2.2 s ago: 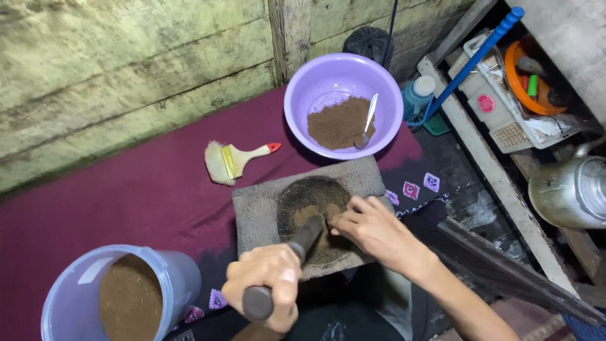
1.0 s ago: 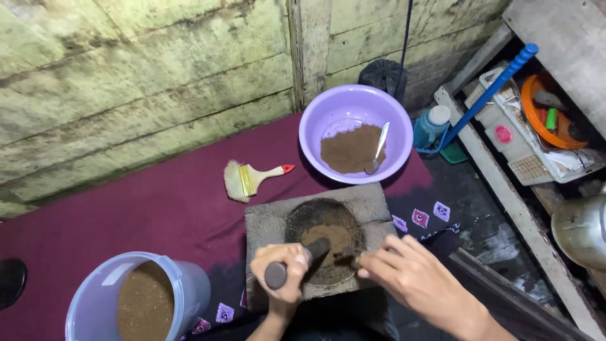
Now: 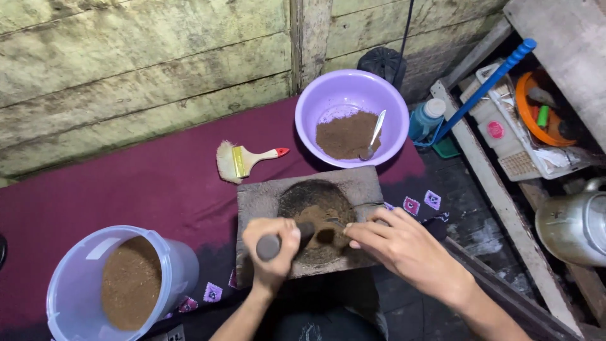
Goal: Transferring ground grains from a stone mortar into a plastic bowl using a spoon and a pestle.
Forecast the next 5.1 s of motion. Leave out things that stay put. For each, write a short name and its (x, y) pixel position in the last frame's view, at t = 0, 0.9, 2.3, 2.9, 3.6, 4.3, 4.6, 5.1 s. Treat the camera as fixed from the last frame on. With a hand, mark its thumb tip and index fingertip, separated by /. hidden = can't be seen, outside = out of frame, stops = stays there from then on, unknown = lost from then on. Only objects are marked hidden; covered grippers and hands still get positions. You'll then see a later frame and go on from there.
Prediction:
dark pestle: (288, 238) (297, 257) (286, 246) (292, 236) (298, 246) (297, 243) (304, 258) (288, 238)
small dark metal spoon: (339, 234) (339, 222) (338, 220) (341, 227) (327, 207) (341, 210) (330, 215) (329, 234)
left hand: (296, 230)/(285, 260) (303, 261)/(293, 283) (299, 245)/(277, 273) (304, 240)/(292, 266) (313, 251)/(296, 278) (304, 245)/(291, 271) (317, 268)/(298, 297) (293, 232)/(284, 262)
right hand: (354, 250)/(345, 234) (346, 237)/(342, 226) (346, 220)/(343, 214) (351, 249)/(346, 233) (333, 211)/(333, 207) (347, 216)/(343, 209) (334, 223)/(334, 218) (331, 248)/(334, 242)

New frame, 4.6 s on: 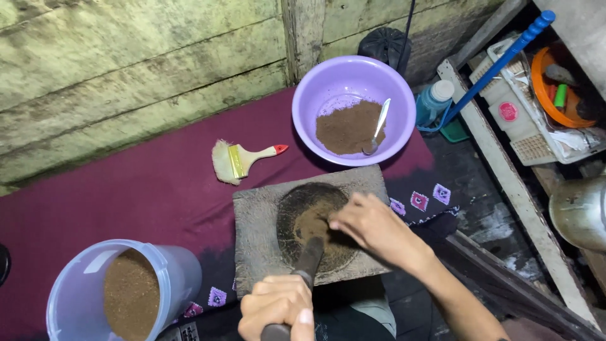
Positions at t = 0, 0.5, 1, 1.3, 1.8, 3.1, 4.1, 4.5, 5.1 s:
dark pestle: (298, 283) (281, 261) (293, 288) (284, 256) (301, 267) (294, 244) (291, 251) (296, 261) (290, 246)
small dark metal spoon: (329, 219) (329, 240) (327, 225) (338, 252) (343, 208) (338, 236) (345, 247) (347, 210) (343, 260)
left hand: (313, 298)/(293, 326) (286, 256)/(277, 287) (295, 291)/(279, 322) (284, 251)/(285, 276) (309, 265)/(294, 298) (304, 238)/(291, 270) (299, 246)/(290, 274) (302, 263)/(285, 287) (297, 238)/(288, 266)
right hand: (334, 228)/(334, 222) (331, 255)/(334, 247) (326, 230)/(337, 229) (344, 263)/(345, 250) (343, 210)/(343, 202) (347, 252)/(348, 242) (355, 254)/(350, 241) (358, 217)/(353, 207) (345, 271)/(349, 262)

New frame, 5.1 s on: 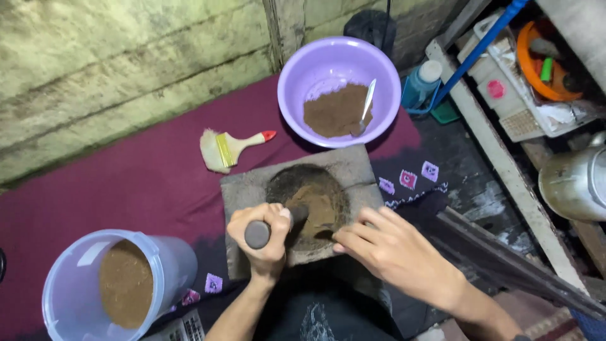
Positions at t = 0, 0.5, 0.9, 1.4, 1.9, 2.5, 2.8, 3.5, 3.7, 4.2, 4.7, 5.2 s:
dark pestle: (278, 224) (283, 241) (280, 227) (284, 235) (282, 230) (280, 241) (277, 227) (275, 243) (270, 243) (278, 237) (277, 245) (282, 213)
small dark metal spoon: (333, 237) (325, 185) (339, 224) (336, 189) (330, 242) (322, 191) (333, 225) (323, 198) (328, 216) (337, 198) (325, 201) (331, 196)
left hand: (285, 215)/(277, 243) (292, 239)/(279, 269) (285, 213)/(275, 243) (289, 232)/(283, 255) (289, 222)/(281, 251) (295, 236)/(277, 266) (281, 219)/(275, 249) (286, 233)/(268, 265) (280, 229)/(266, 262) (286, 231)/(271, 262) (259, 253)/(236, 245) (302, 202)/(279, 200)
right hand: (336, 247)/(340, 238) (329, 191)/(333, 183) (344, 236)/(343, 224) (348, 189)/(342, 182) (336, 246)/(341, 235) (328, 196)/(330, 190) (341, 238)/(338, 222) (327, 208)/(328, 202) (337, 232)/(337, 221) (342, 202)/(339, 196) (333, 199)/(330, 198) (341, 190)/(337, 196)

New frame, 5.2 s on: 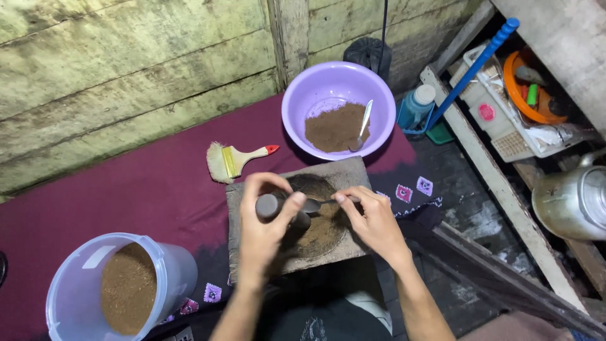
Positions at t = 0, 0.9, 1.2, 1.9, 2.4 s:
dark pestle: (283, 213) (283, 224) (269, 230) (267, 229) (272, 225)
left hand: (302, 203)/(280, 202) (289, 214)/(283, 231) (262, 214)/(247, 223) (252, 219)/(254, 229) (266, 211)/(258, 216)

